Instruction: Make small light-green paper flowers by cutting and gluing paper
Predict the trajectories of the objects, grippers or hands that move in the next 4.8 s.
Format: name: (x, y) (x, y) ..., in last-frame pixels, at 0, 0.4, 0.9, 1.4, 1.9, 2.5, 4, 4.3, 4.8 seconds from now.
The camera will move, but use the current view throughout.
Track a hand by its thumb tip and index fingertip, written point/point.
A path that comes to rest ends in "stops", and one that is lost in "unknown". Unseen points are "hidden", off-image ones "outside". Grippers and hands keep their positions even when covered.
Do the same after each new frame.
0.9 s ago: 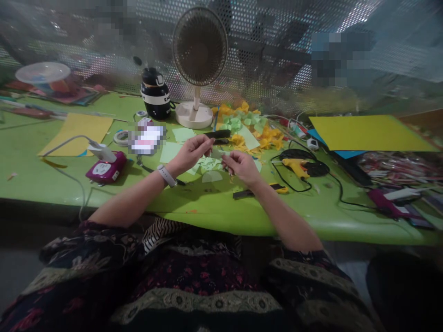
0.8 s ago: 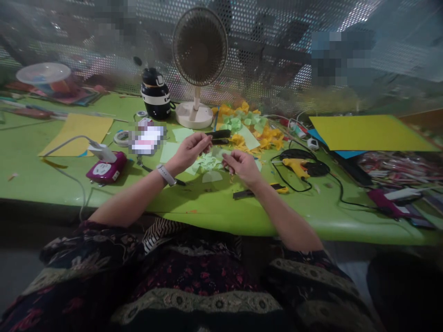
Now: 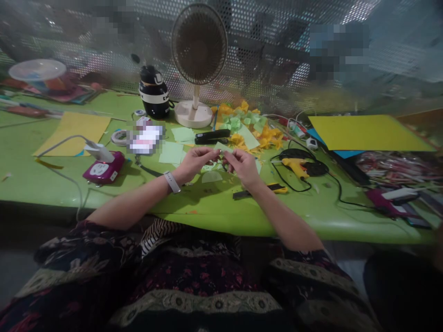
light-green paper piece: (221, 149) (221, 152) (219, 154) (221, 161) (218, 154) (221, 153) (221, 160) stops
left hand: (220, 151)/(219, 156) (217, 146)/(214, 155) (223, 154)/(214, 161) (223, 161)/(213, 166) (219, 154)/(211, 160) (222, 158)/(222, 162) (221, 162)/(222, 167) stops
right hand: (224, 151)/(227, 162) (218, 159)/(221, 168) (228, 151)/(235, 158) (228, 154)/(233, 166) (222, 164)/(216, 162) (224, 155)/(226, 156) (221, 160)/(226, 161) (220, 160)/(225, 162) (222, 155)/(230, 167)

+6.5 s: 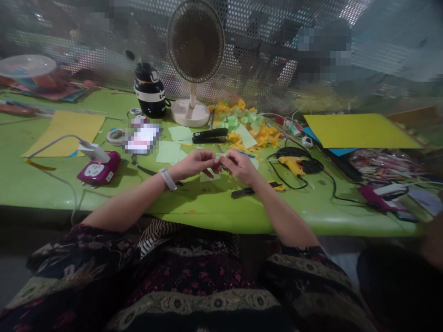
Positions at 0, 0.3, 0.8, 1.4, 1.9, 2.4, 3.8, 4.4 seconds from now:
black-handled scissors: (223, 160) (223, 160) (223, 160) (231, 160) (237, 138) (250, 142) (222, 155) (222, 155)
light-green paper piece: (218, 159) (219, 157) (211, 147) (208, 146) (214, 148) (217, 156) (212, 143) (212, 142)
left hand: (223, 162)/(217, 168) (221, 156)/(218, 164) (215, 147)/(210, 153) (209, 147)/(204, 149) (218, 150)/(212, 156) (223, 158)/(216, 164) (212, 140)/(208, 146) (213, 141)/(209, 146)
right hand: (219, 158)/(228, 165) (220, 157)/(226, 165) (233, 162)/(235, 161) (237, 170)/(240, 171) (236, 151)/(239, 142) (226, 152)/(238, 126) (216, 167)/(214, 161) (215, 167)/(216, 164)

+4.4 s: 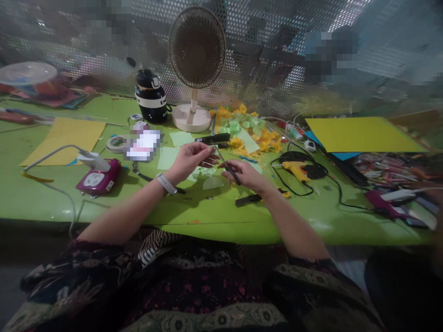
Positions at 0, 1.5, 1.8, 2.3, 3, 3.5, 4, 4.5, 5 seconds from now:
left hand: (215, 149)/(211, 153) (215, 149)/(211, 153) (214, 149)/(211, 153) (213, 147)/(211, 151) (214, 150)/(211, 152) (212, 149)/(210, 152) (211, 147)/(209, 150) (205, 146)/(206, 148) (210, 153)/(211, 148)
right hand: (218, 176)/(218, 171) (218, 174)/(221, 170) (219, 175)/(221, 171) (219, 175)/(221, 172) (220, 176)/(222, 172) (220, 177)/(222, 174) (220, 177)/(223, 175) (229, 169)/(234, 161) (229, 167)/(234, 158)

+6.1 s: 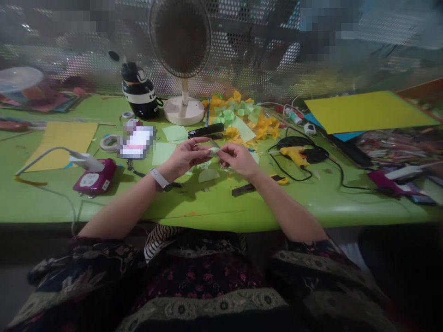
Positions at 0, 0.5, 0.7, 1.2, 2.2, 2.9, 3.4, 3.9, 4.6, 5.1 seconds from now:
light-green semicircular paper cutout: (209, 175) (210, 175) (214, 161) (214, 163) (212, 162) (213, 159) stops
left hand: (210, 150)/(208, 141) (207, 178)/(203, 174) (211, 168)/(206, 164) (212, 160)/(212, 157) (210, 158)/(214, 153) (212, 158)/(214, 152) (212, 163)/(215, 147) (212, 161)/(207, 159) stops
right hand: (213, 152)/(219, 156) (220, 148)/(225, 151) (217, 157)/(222, 158) (215, 161)/(222, 161) (210, 160)/(222, 161) (210, 158)/(222, 161) stops

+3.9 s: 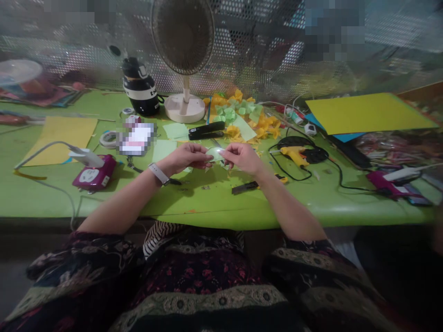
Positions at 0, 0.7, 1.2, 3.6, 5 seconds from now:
black stapler: (207, 130) (207, 130) (207, 130) (207, 130) (193, 140)
light-green paper piece: (216, 154) (215, 155) (216, 155) (155, 228) (223, 161)
light-green semicircular paper cutout: (216, 156) (215, 156) (216, 156) (157, 227) (225, 161)
left hand: (212, 159)/(208, 157) (212, 158)/(209, 156) (212, 158)/(209, 158) (253, 192)/(251, 201) (198, 146)/(189, 144)
right hand: (213, 153)/(225, 159) (214, 154)/(224, 159) (214, 156)/(223, 158) (171, 227)/(174, 217) (227, 164)/(233, 165)

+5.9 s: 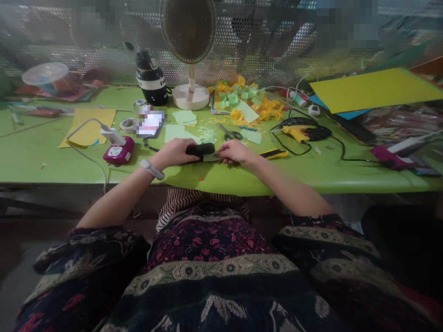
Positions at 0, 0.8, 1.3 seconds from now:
left hand: (199, 159)/(196, 151) (208, 175)/(210, 165) (209, 175)/(210, 167)

